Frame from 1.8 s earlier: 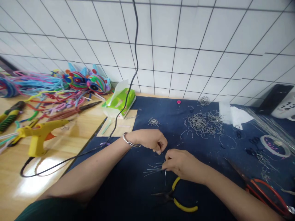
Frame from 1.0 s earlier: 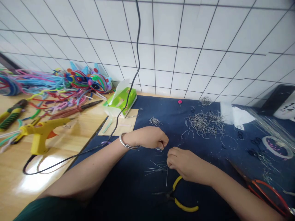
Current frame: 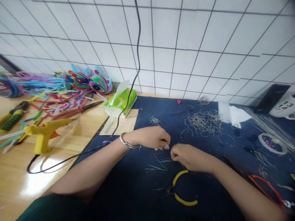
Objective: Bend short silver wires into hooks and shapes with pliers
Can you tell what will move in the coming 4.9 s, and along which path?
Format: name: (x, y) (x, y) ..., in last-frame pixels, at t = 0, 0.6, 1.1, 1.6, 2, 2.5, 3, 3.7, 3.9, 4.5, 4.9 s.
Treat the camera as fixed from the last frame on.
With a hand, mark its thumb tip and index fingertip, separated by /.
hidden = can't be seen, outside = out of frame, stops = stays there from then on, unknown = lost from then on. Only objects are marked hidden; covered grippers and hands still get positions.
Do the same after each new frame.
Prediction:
short silver wire: (168, 160) (175, 143) (177, 139) (180, 136) (180, 143) (179, 143) (179, 140) stops
left hand: (168, 146)/(166, 150) (173, 146)/(174, 148) (174, 141)/(176, 142) (178, 136)/(179, 138) (180, 143)/(180, 144) (178, 144)/(179, 143) (180, 143)/(180, 141) (181, 139)/(179, 139) stops
right hand: (178, 157)/(177, 161) (180, 144)/(178, 145) (182, 140)/(182, 144) (185, 136)/(182, 139) (183, 144)/(182, 143) (182, 143)/(181, 143) (182, 140)/(181, 140) (182, 137)/(182, 138) stops

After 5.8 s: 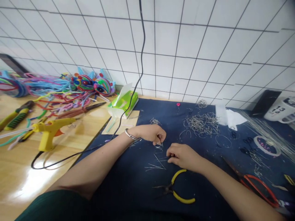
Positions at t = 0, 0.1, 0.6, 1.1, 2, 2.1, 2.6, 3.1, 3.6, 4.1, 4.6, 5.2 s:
short silver wire: (163, 160) (163, 161) (164, 163) (163, 164) (166, 159) (166, 160) (172, 152) (177, 145) (182, 138) (182, 138) (181, 137) (181, 136)
left hand: (158, 143)/(161, 145) (159, 144)/(161, 146) (161, 143)/(162, 144) (161, 156)/(166, 160) (160, 157)/(163, 159) (161, 158)/(163, 160) (176, 151)/(173, 151) (176, 142)/(177, 143) (183, 139)/(181, 138) (182, 139)/(181, 139) (181, 136)/(181, 137) (182, 135)/(180, 136)
right hand: (170, 161)/(170, 159) (170, 161)/(171, 160) (172, 161)/(174, 161) (173, 161)/(171, 163) (172, 160)/(169, 160) (172, 163)/(170, 161) (179, 150)/(179, 151) (184, 143)/(182, 143) (186, 136)/(183, 136) (185, 137)/(183, 137) (185, 135)/(183, 135) (185, 135)/(183, 134)

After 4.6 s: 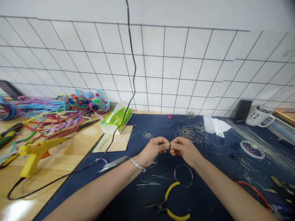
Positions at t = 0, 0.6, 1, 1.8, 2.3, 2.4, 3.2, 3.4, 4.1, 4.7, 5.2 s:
short silver wire: (170, 147) (170, 146) (170, 146) (151, 165) hidden hidden hidden hidden hidden hidden hidden
short silver wire: (160, 176) (160, 176) (160, 176) (158, 174) (159, 172) (161, 167) hidden hidden (171, 148) (170, 152) (170, 153)
left hand: (170, 145)/(170, 146) (170, 144)/(169, 145) (170, 145)/(169, 146) (151, 165)/(155, 166) (152, 161)/(158, 162) (154, 165)/(159, 167) (160, 160)/(163, 163) (162, 154)/(163, 156) (169, 148)/(170, 149) (168, 154)/(169, 154) (168, 154)/(169, 154)
right hand: (173, 144)/(172, 144) (173, 144)/(172, 144) (172, 144)/(171, 144) (163, 180)/(166, 178) (166, 176)/(167, 178) (167, 173)/(167, 174) (167, 163)/(167, 163) (169, 157)/(166, 157) (172, 149)/(172, 149) (174, 149)/(173, 151) (172, 154)/(172, 154)

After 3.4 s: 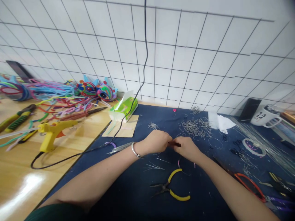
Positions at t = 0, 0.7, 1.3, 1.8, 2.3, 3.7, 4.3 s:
short silver wire: hidden (176, 139) (176, 142) (175, 143) (176, 140) (177, 136) (170, 139)
left hand: (168, 143)/(168, 145) (175, 138)/(176, 139) (174, 143)/(175, 144) (174, 143)/(175, 144) (176, 141)/(175, 140) (177, 136)/(175, 138) (168, 139)/(169, 138)
right hand: (174, 147)/(171, 146) (179, 139)/(178, 139) (180, 139)/(179, 141) (178, 144)/(177, 144) (179, 138)/(178, 139) (179, 134)/(179, 136) (173, 141)/(171, 142)

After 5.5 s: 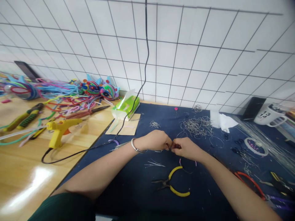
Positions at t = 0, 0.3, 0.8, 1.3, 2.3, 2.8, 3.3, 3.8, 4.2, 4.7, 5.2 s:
short silver wire: (171, 146) (172, 143) (174, 139) (174, 142) (174, 141) (176, 138) (176, 136) (177, 135) (177, 135) (175, 134) (160, 146)
left hand: (168, 147)/(170, 149) (168, 142)/(169, 144) (170, 139)/(172, 141) (170, 141)/(171, 144) (172, 140)/(173, 142) (176, 138)/(175, 139) (176, 136)/(175, 137) (177, 135)/(175, 137) (176, 136)/(175, 139) (174, 135)/(174, 136) (157, 145)/(161, 147)
right hand: (175, 150)/(173, 150) (177, 145)/(175, 145) (177, 140)/(176, 141) (176, 145)/(175, 145) (177, 143)/(177, 142) (178, 139)/(178, 138) (179, 136)/(178, 137) (179, 135)/(179, 136) (179, 136)/(179, 136) (178, 136)/(177, 136) (162, 169)/(164, 165)

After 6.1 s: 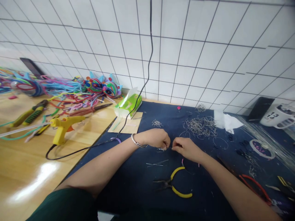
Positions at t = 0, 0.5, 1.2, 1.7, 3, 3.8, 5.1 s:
short silver wire: (170, 148) (173, 145) (176, 141) (177, 137) (178, 135) (173, 139) (161, 142)
left hand: (165, 148)/(168, 151) (170, 143)/(171, 146) (170, 141)/(172, 143) (175, 136)/(177, 137) (179, 134)/(178, 135) (174, 139)/(174, 138) (157, 137)/(159, 139)
right hand: (174, 148)/(174, 149) (177, 147)/(177, 148) (180, 145)/(177, 144) (180, 139)/(179, 139) (181, 136)/(181, 137) (175, 140)/(176, 141) (170, 145)/(170, 146)

